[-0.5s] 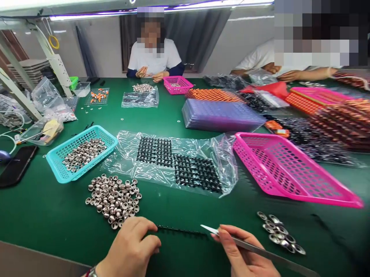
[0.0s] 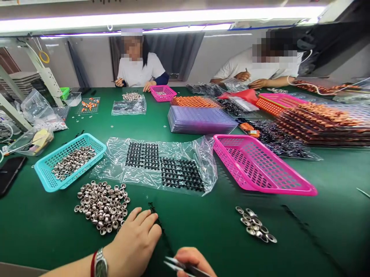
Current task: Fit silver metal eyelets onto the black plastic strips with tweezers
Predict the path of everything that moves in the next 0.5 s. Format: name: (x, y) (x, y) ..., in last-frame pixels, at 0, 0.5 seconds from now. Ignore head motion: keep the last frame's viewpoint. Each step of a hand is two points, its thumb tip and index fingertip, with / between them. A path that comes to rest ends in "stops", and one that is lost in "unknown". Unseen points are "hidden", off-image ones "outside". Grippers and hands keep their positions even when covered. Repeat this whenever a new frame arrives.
black plastic strip: (160, 225) (175, 233)
left hand: (152, 233)/(160, 235) (160, 250)/(164, 256)

